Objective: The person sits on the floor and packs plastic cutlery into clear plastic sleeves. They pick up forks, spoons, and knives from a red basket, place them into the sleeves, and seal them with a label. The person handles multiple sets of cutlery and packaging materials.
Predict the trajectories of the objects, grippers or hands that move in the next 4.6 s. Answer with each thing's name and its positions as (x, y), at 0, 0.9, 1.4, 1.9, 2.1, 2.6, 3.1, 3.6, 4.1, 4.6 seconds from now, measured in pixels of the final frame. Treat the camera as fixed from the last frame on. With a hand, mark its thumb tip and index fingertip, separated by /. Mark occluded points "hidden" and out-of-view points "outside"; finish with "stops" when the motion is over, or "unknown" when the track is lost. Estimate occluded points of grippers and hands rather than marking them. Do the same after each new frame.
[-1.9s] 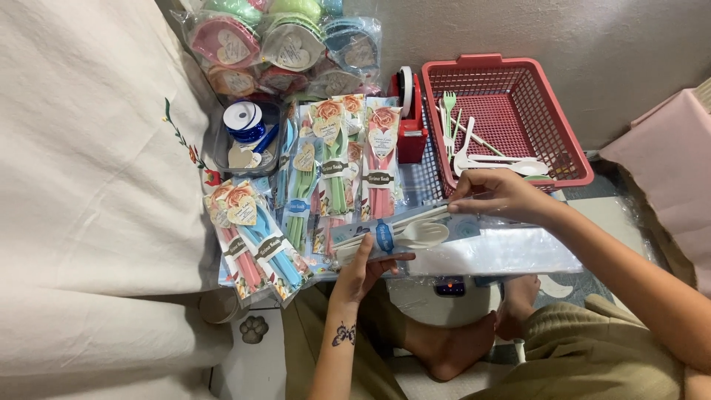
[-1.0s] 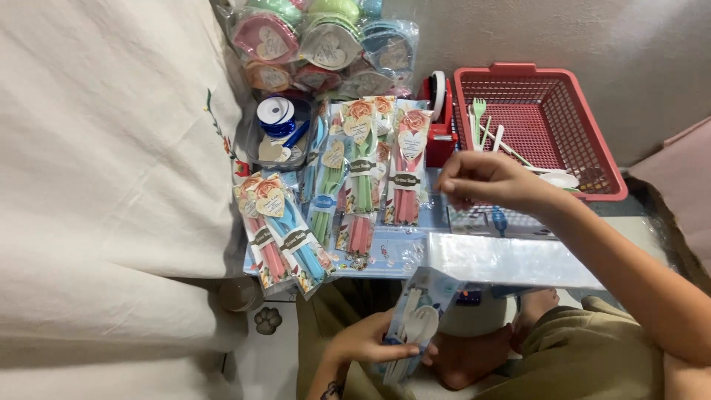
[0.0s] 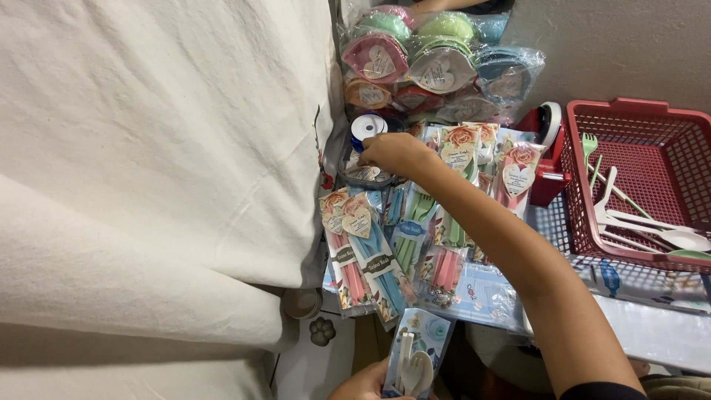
white cutlery set in clear sleeve: (414, 364) (415, 363) (414, 362) (418, 363) (428, 361) (495, 327) (533, 307) (547, 320) (561, 320) (560, 318)
heart-shaped paper label: hidden hidden hidden (360, 160) (376, 150) (591, 203) (614, 227) (594, 292) (606, 297) (598, 298)
left hand: (415, 391)/(422, 357) (416, 391)/(424, 361) (415, 394)/(421, 361) (419, 398)/(429, 360) (428, 394)/(433, 354) (508, 345)/(496, 310) (550, 339)/(542, 301) (564, 347)/(553, 307) (563, 337)/(562, 310) (565, 340)/(558, 309)
right hand: (378, 159)/(361, 163) (377, 173)/(371, 172) (381, 178)/(370, 172) (366, 151)/(359, 152) (383, 134)/(390, 146) (603, 199)/(565, 178) (636, 229)/(631, 217) (611, 291)/(605, 288) (635, 288)/(645, 288) (624, 289)/(628, 293)

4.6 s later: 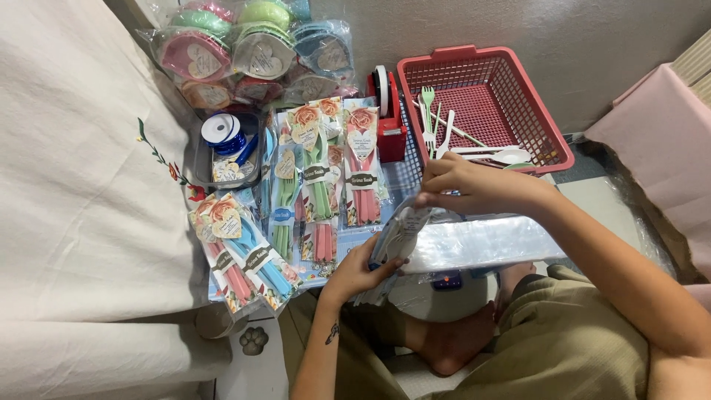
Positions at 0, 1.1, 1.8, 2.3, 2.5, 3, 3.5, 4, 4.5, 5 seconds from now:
white cutlery set in clear sleeve: (394, 249) (394, 265) (419, 212) (423, 233) (427, 241) (414, 261) (415, 248) (411, 246) (407, 245) (403, 243)
heart-shaped paper label: (411, 222) (401, 263) hidden hidden hidden hidden hidden hidden hidden hidden
left hand: (404, 266)/(401, 242) (404, 283)/(408, 252) (423, 213)/(430, 191) (418, 258)/(422, 246) (424, 259)/(424, 252) (414, 315)/(408, 324) (407, 294)/(401, 290) (399, 290)/(411, 288) (393, 288)/(405, 287) (388, 286)/(400, 285)
right hand: (423, 209)/(434, 211) (429, 235)/(439, 226) (450, 206)/(459, 202) (455, 249)/(469, 243) (457, 261)/(468, 253) (449, 310)/(454, 308) (442, 288)/(451, 281) (444, 216)/(436, 209) (393, 144)/(390, 114) (391, 128)/(378, 115)

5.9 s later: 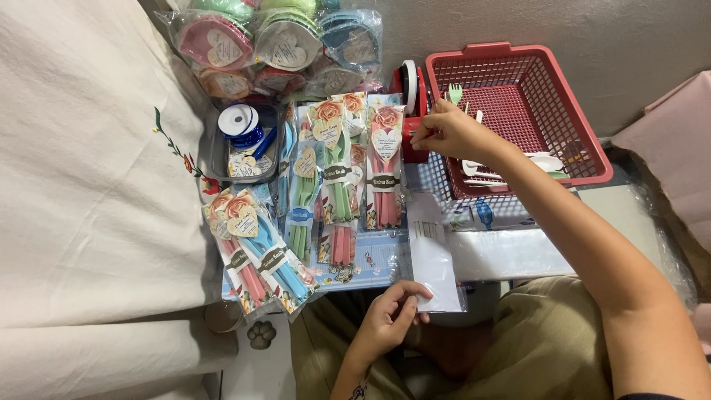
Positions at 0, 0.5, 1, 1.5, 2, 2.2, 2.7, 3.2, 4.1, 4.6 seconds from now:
white cutlery set in clear sleeve: (432, 253) (432, 254) (434, 256) (436, 255) (437, 256) (434, 256) (431, 255) (453, 238) (393, 211) (376, 211)
heart-shaped paper label: hidden hidden hidden hidden hidden hidden hidden hidden (390, 185) (376, 187)
piece of clear tape: hidden (413, 159) (445, 172) (434, 249) (429, 287) hidden hidden hidden hidden hidden
left hand: (416, 300)/(428, 299) (413, 301)/(428, 299) (413, 301)/(428, 299) (411, 295)/(429, 292) (408, 292)/(425, 288) (406, 292)/(421, 289) (403, 286)/(418, 281) (444, 270)/(455, 264) (394, 318)/(405, 310) (391, 313)/(404, 305)
right hand: (418, 149)/(418, 146) (417, 166)/(417, 162) (459, 180)/(447, 173) (482, 263)/(443, 252) (469, 281)/(436, 288) (471, 277)/(445, 286) (476, 280)/(442, 282) (458, 232)/(422, 205) (395, 211)/(387, 186) (393, 211)/(391, 170)

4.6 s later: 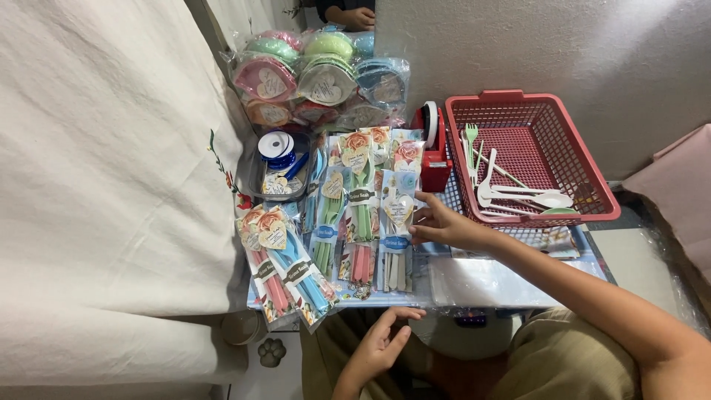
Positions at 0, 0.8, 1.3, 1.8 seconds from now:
left hand: (408, 326)/(420, 320) (400, 328)/(413, 319) (396, 330)/(408, 322) (390, 321)/(399, 301)
right hand: (412, 231)/(411, 195) (420, 242)/(413, 206) (422, 248)/(413, 210) (422, 252)/(413, 211)

